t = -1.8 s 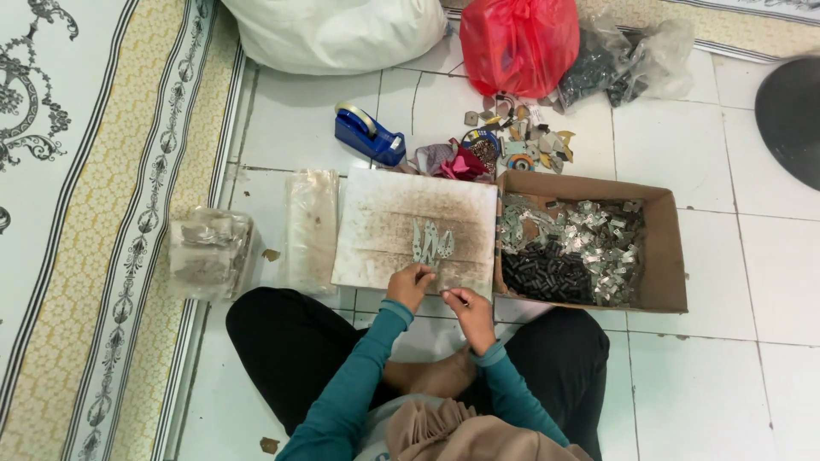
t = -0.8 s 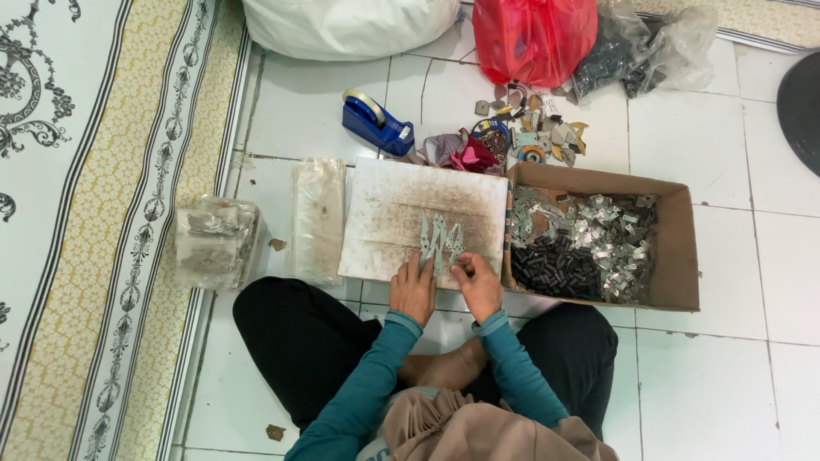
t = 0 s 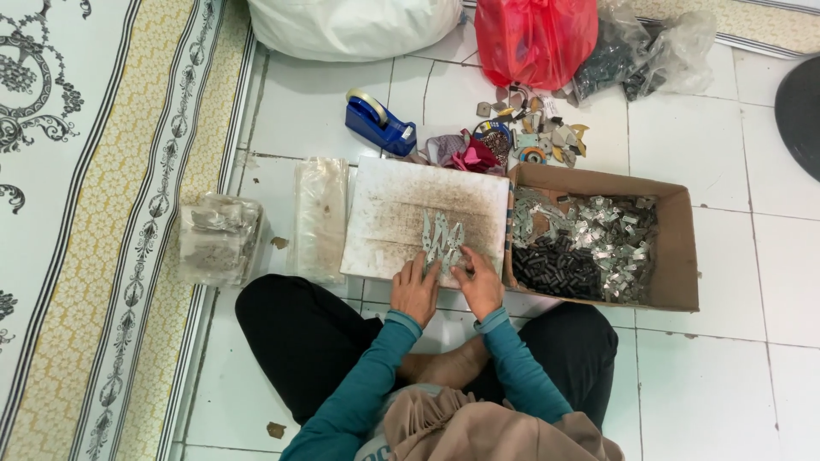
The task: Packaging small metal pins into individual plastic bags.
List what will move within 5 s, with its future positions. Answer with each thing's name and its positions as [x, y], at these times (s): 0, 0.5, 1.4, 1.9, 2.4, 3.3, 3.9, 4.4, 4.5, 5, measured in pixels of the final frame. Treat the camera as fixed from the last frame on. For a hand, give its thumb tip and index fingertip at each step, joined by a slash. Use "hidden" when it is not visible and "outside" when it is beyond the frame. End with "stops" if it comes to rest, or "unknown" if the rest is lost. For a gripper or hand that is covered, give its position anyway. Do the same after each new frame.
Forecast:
clear plastic bag: hidden hidden hidden hidden hidden hidden hidden [313, 211] [311, 213] [336, 239]
left hand: [437, 279]/[439, 261] [434, 280]/[427, 250] [431, 282]/[429, 255] [429, 284]/[427, 255] [426, 284]/[424, 256] [296, 267]/[299, 253] [266, 257]/[268, 243] [268, 255]/[269, 240] [268, 255]/[267, 238] [275, 256]/[273, 238]
right hand: [452, 267]/[462, 248] [482, 256]/[483, 241] [465, 259]/[460, 255] [466, 260]/[458, 255] [471, 260]/[468, 248] [349, 274]/[348, 264] [317, 242]/[317, 231] [313, 239]/[316, 242] [303, 227]/[311, 228] [353, 233]/[358, 241]

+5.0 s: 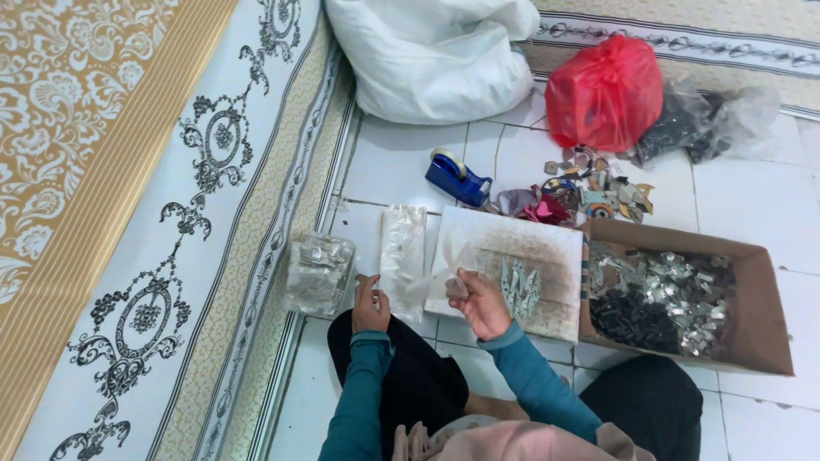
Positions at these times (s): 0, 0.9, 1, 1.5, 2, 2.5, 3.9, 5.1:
clear plastic bag: [437, 278] [485, 299] [484, 295] [486, 323] [487, 345] [520, 395] [478, 374] [481, 355]
left hand: [377, 290]/[377, 274] [473, 343]/[471, 344] [476, 337]/[474, 338] [492, 344]/[475, 346] [500, 368]/[474, 317] [511, 399]/[510, 379] [488, 379]/[470, 375] [481, 363]/[465, 367]
right hand: [457, 273]/[460, 281] [497, 299]/[491, 300] [490, 310]/[488, 303] [509, 356]/[507, 345] [514, 358]/[508, 354] [576, 397]/[554, 358] [492, 366]/[494, 373] [531, 314]/[542, 307]

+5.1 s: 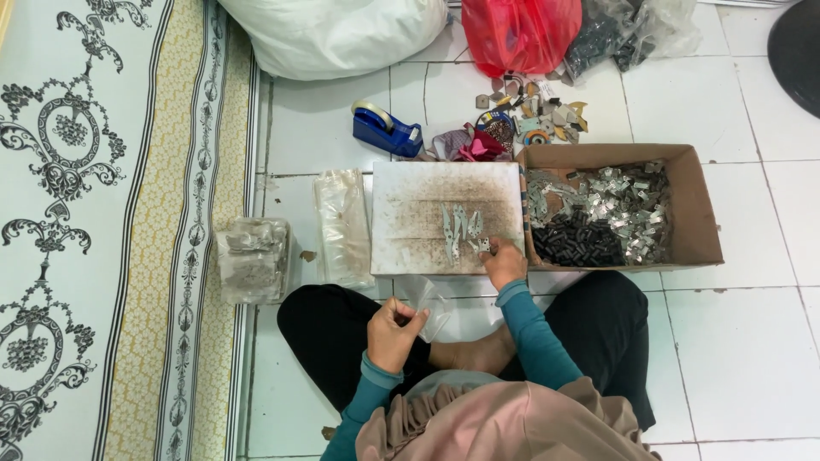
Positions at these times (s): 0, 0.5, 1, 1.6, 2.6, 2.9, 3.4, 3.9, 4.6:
clear plastic bag: [427, 305] [435, 284] [426, 284] [426, 251] [420, 242] [424, 236] [432, 244] [440, 245] [443, 235]
left hand: [425, 313]/[411, 320] [434, 285]/[419, 290] [430, 277]/[420, 276] [418, 241]/[404, 242] [417, 237]/[404, 241] [421, 231]/[405, 235] [425, 239]/[409, 242] [433, 235]/[419, 235] [427, 223]/[415, 226]
right hand: [481, 253]/[492, 243] [478, 262]/[476, 255] [442, 275]/[438, 272] [489, 222]/[496, 213] [481, 227]/[491, 219] [480, 227]/[485, 222] [474, 225]/[482, 214] [459, 231]/[451, 229] [477, 199]/[483, 195]

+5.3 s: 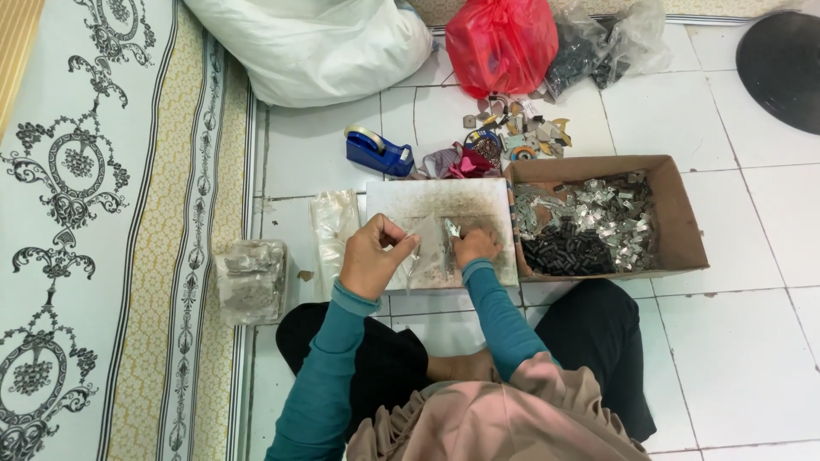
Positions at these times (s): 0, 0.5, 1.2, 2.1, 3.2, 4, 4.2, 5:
clear plastic bag: [424, 250] [426, 254] [425, 257] [424, 259] [417, 254] [415, 258] [419, 259] [408, 239]
bunch of small metal pins: [451, 241] [450, 246] hidden [403, 301] hidden [379, 298] [386, 297] [385, 268]
left hand: [414, 239]/[402, 241] [415, 239]/[402, 242] [418, 243]/[407, 243] [418, 232]/[407, 233] [414, 231]/[403, 230] [415, 241]/[404, 239] [417, 241]/[407, 239] [396, 217]/[387, 217]
right hand: [453, 235]/[464, 240] [460, 240]/[460, 236] [458, 238]/[460, 232] [464, 219]/[462, 209] [443, 264]/[445, 266] [470, 238]/[463, 231] [450, 248]/[435, 247] [437, 260]/[441, 249]

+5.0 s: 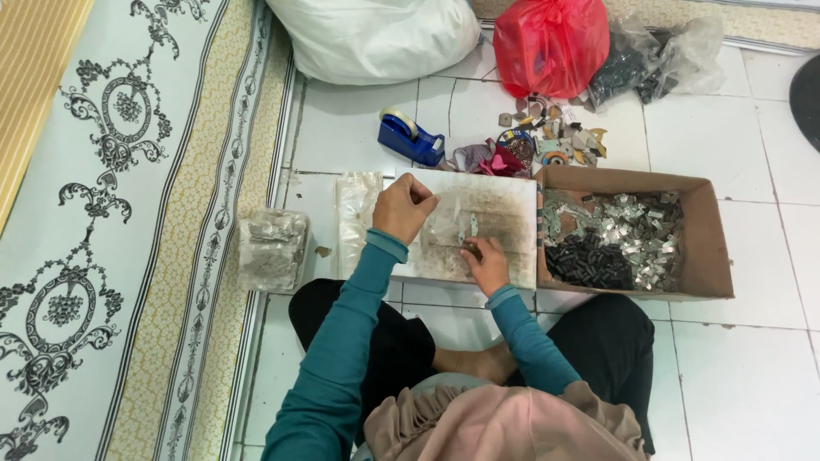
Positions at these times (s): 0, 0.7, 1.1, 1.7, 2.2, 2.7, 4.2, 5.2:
clear plastic bag: [443, 224] [455, 231] [463, 234] [459, 215] [452, 217] [446, 234] [453, 246] [447, 228]
bunch of small metal pins: [443, 241] hidden hidden [445, 241] hidden hidden hidden [413, 260]
left hand: [435, 200]/[425, 199] [451, 209]/[440, 212] [451, 221]/[442, 221] [447, 198]/[433, 200] [437, 202]/[427, 205] [436, 213]/[428, 216] [453, 217]/[443, 216] [447, 190]/[445, 186]
right hand: [461, 251]/[466, 241] [488, 269]/[487, 265] [493, 239]/[496, 235] [497, 196]/[503, 192] [463, 237]/[470, 233] [464, 229]/[467, 229] [463, 225]/[456, 227] [463, 239]/[457, 229]

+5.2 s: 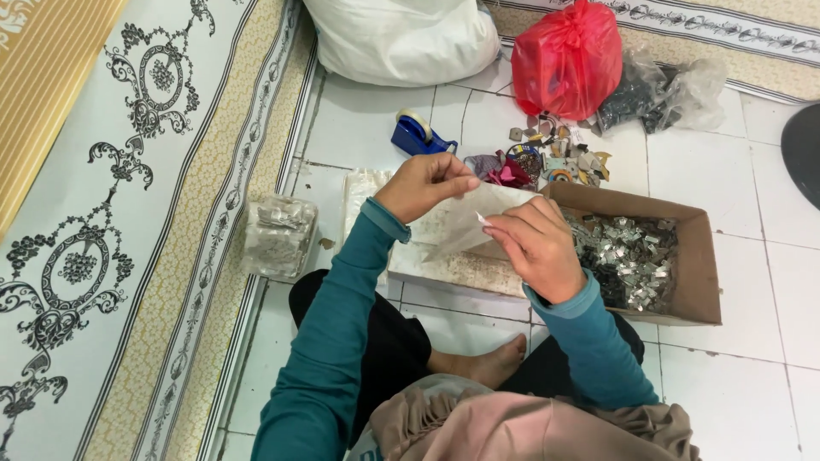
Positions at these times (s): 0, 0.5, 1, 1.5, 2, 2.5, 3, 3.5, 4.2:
clear plastic bag: [471, 220] [482, 228] [497, 225] [486, 258] [476, 267] [474, 268] [468, 262] stops
bunch of small metal pins: [436, 248] [446, 235] [438, 245] [436, 248] [456, 229] [466, 220] stops
left hand: [476, 184]/[472, 181] [448, 253]/[435, 221] [438, 248]/[434, 253] [443, 241]/[426, 247] [460, 234]/[438, 222] [461, 229]/[448, 216] [430, 234]/[451, 214] [446, 278]/[458, 257] [455, 292]/[465, 279]
right hand: [488, 231]/[483, 221] [495, 219]/[492, 216] [559, 190]/[562, 187] [547, 264]/[548, 261] [528, 313]/[523, 318] [505, 319]/[500, 324] [482, 323]/[476, 326] [479, 266]/[462, 245] [493, 292]/[476, 278]

